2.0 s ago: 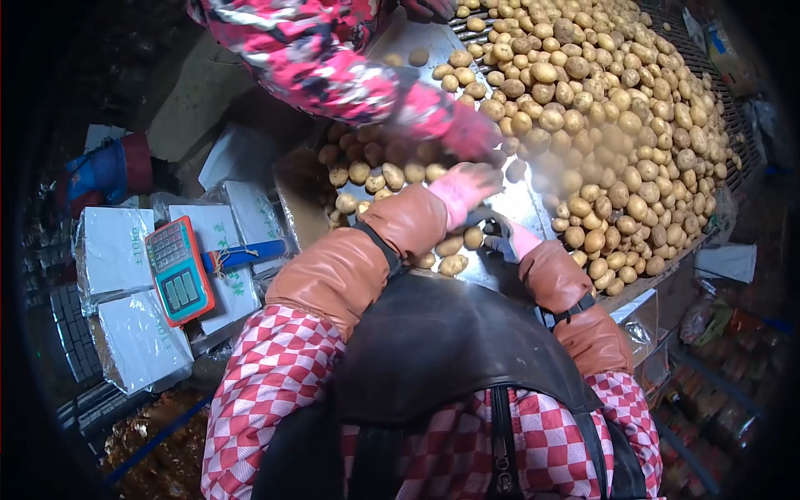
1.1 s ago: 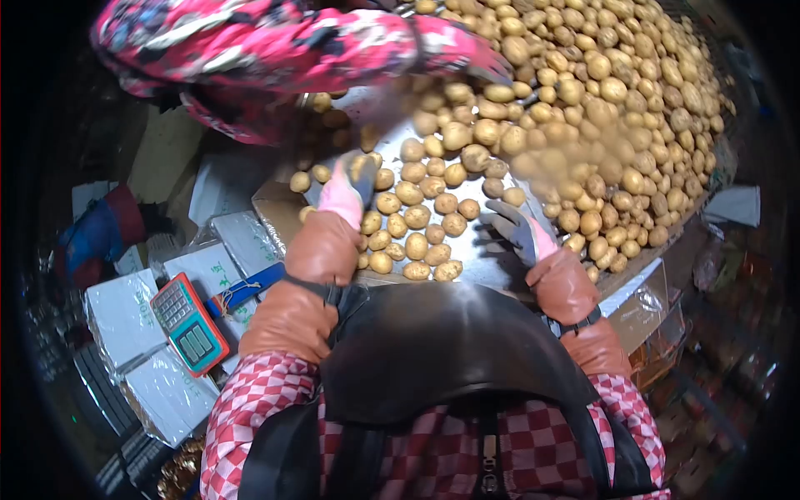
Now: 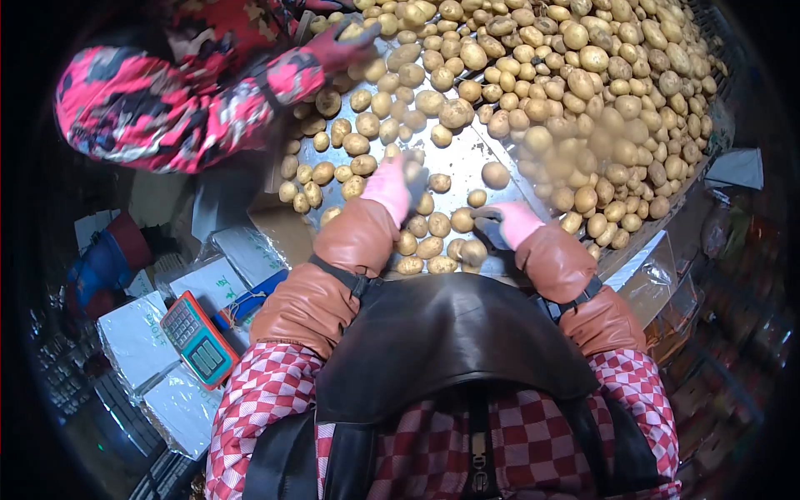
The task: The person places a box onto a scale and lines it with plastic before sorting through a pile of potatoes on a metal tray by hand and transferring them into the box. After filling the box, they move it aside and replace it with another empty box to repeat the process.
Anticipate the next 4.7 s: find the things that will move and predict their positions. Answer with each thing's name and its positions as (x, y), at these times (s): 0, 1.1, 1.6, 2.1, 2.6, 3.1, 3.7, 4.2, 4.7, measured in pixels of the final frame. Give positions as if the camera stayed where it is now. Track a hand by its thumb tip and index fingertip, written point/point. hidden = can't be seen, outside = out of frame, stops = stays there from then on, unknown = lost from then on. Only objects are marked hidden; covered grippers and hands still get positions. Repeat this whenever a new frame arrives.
left hand: (432, 174)/(422, 157) (411, 221)/(419, 191) (395, 231)/(396, 200) (380, 212)/(390, 191) (407, 159)/(415, 138) (404, 249)/(412, 224) (354, 199)/(351, 179) (378, 216)/(373, 193) (381, 182)/(382, 158)
right hand: (486, 216)/(478, 203) (632, 291)/(622, 269) (514, 230)/(520, 213) (560, 249)/(551, 240) (533, 286)/(543, 270) (523, 242)/(523, 229) (611, 300)/(605, 289) (564, 257)/(566, 243) (508, 221)/(513, 206)

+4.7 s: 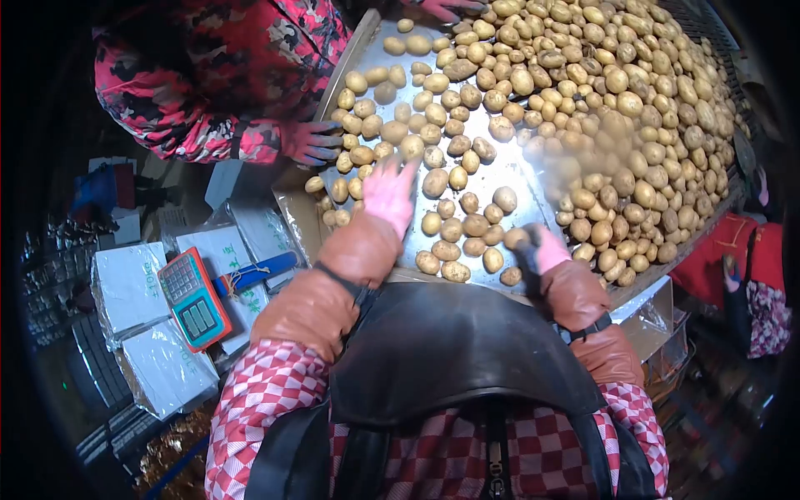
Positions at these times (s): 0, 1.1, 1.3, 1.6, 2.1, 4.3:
handful of yellow potatoes: hidden (575, 248) (633, 327) hidden hidden hidden
left hand: (410, 184)/(415, 159) (461, 248)/(481, 215) (448, 256)/(466, 223) (445, 254)/(467, 234) (389, 181)/(393, 151) (587, 248)/(590, 238)
right hand: (525, 244)/(532, 230) (584, 259)/(581, 229) (641, 331)/(637, 311) (616, 312)/(615, 293) (497, 270)/(502, 257) (592, 381)/(597, 359)

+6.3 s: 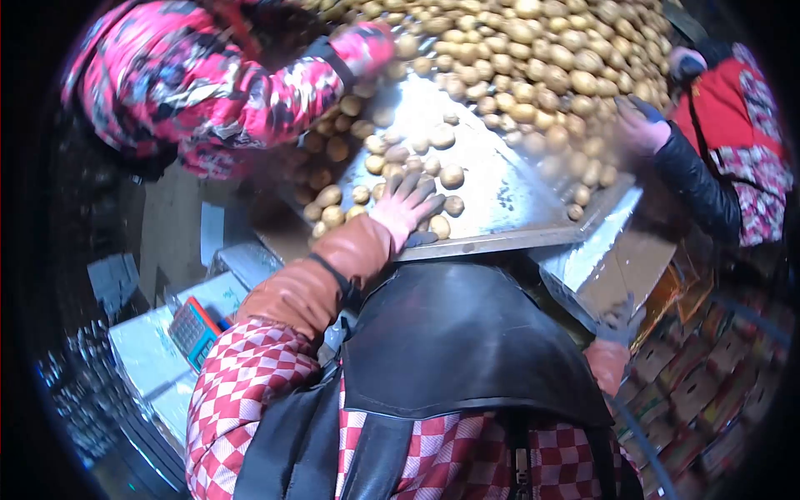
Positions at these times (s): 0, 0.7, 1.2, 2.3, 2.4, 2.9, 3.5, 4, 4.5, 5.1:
handful of small potatoes: hidden hidden hidden hidden hidden hidden hidden (469, 174) (468, 151) (494, 168)
large oblong potato: hidden hidden hidden hidden hidden hidden hidden hidden (368, 105) (397, 126)
left hand: (431, 222)/(444, 195) (334, 219)/(319, 207) (326, 234)/(322, 214) (371, 149)/(357, 126) (373, 189)/(371, 163) (370, 245)/(385, 218) (393, 184)/(395, 154) (352, 92)/(346, 85) (382, 114)/(365, 95) (409, 139)/(405, 117)
right hand: (646, 312)/(636, 291) (426, 158)/(424, 148) (408, 125)/(411, 111) (648, 269)/(639, 261) (632, 255)/(623, 241) (416, 224)/(420, 219) (433, 192)/(433, 195) (463, 153)/(449, 155) (468, 128)/(450, 134) (492, 178)/(475, 145)

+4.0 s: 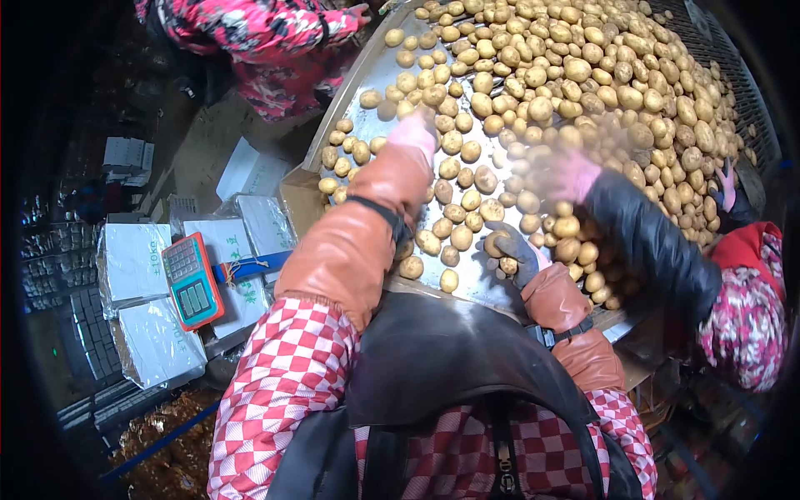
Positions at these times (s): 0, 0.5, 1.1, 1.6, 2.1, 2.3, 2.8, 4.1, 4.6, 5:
handful of small potatoes: (501, 254) (510, 232) (524, 259) (575, 361) (545, 359) (589, 428) hidden hidden hidden hidden
large oblong potato: hidden (441, 136) (460, 182) (476, 234) hidden hidden hidden hidden hidden hidden
left hand: (433, 123)/(430, 110) (450, 152)/(442, 124) (465, 200)/(471, 176) (471, 252)/(494, 233) (531, 335)/(554, 324) (486, 220)/(494, 212) (445, 264)/(469, 246) (427, 232)/(437, 206) (424, 224)/(428, 192) (397, 258)/(419, 228)
right hand: (505, 237)/(492, 225) (520, 213)/(502, 206) (518, 269)/(518, 231) (595, 359)/(597, 340) (551, 361)/(547, 346) (592, 427)/(589, 417) (567, 405)/(568, 392) (591, 308)/(605, 297) (535, 196)/(546, 170) (487, 209)/(492, 203)

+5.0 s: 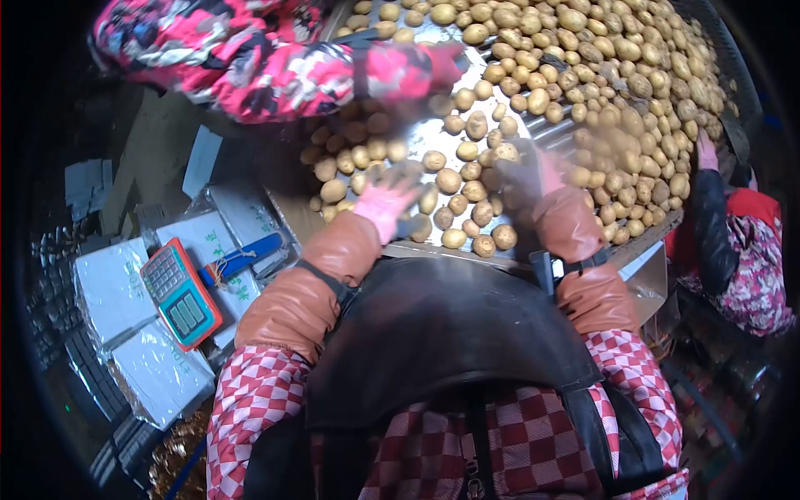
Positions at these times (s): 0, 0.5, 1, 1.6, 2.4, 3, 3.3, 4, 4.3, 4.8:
pair of yellow potatoes: hidden (549, 199) (630, 314) hidden hidden hidden hidden hidden hidden hidden
left hand: (410, 221)/(432, 186) (492, 134)/(493, 108) (413, 203)/(424, 169) (416, 199)/(420, 162) (463, 222)/(467, 217) (344, 209)/(348, 192) (377, 122)/(356, 106) (421, 140)/(436, 118) (362, 158)/(363, 136) (450, 232)/(471, 211)
right hand: (506, 159)/(506, 152) (533, 207)/(532, 180) (616, 295)/(623, 288) (519, 238)/(522, 212) (504, 200)/(507, 177) (551, 191)/(551, 186) (498, 212)/(497, 210) (494, 133)/(478, 121) (596, 204)/(577, 193) (628, 264)/(620, 246)

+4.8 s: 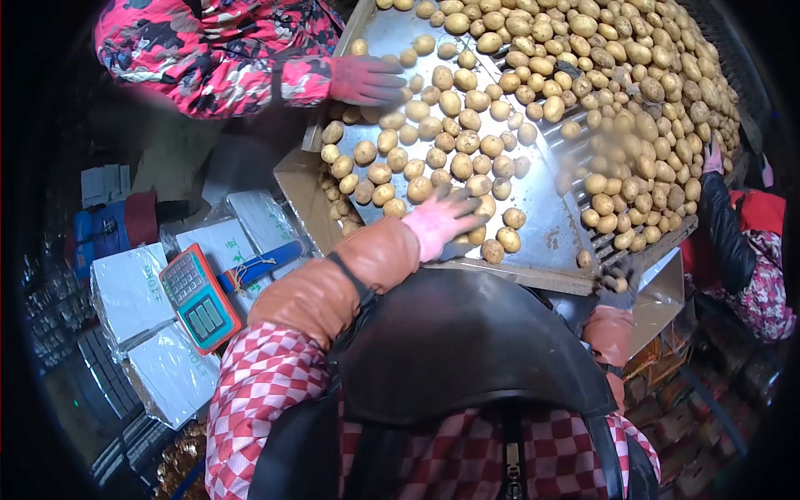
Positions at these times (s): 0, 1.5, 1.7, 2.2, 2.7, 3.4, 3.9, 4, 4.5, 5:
pair of small potatoes: hidden hidden hidden hidden hidden hidden hidden hidden (555, 245) (547, 229)
left hand: (466, 241)/(487, 220) (421, 189)/(424, 160) (401, 197)/(401, 177) (438, 125)/(450, 114) (500, 67)/(493, 53) (438, 221)/(454, 204) (394, 164)/(389, 148) (402, 122)/(396, 100) (435, 152)/(438, 137) (495, 167)/(494, 158)
right hand: (645, 271)/(636, 254) (533, 139)/(521, 117) (552, 95)/(544, 63) (509, 172)/(501, 157) (533, 167)/(520, 159) (563, 231)/(559, 226) (481, 241)/(483, 237) (472, 232)/(465, 220) (556, 219)/(550, 203) (571, 201)/(533, 200)

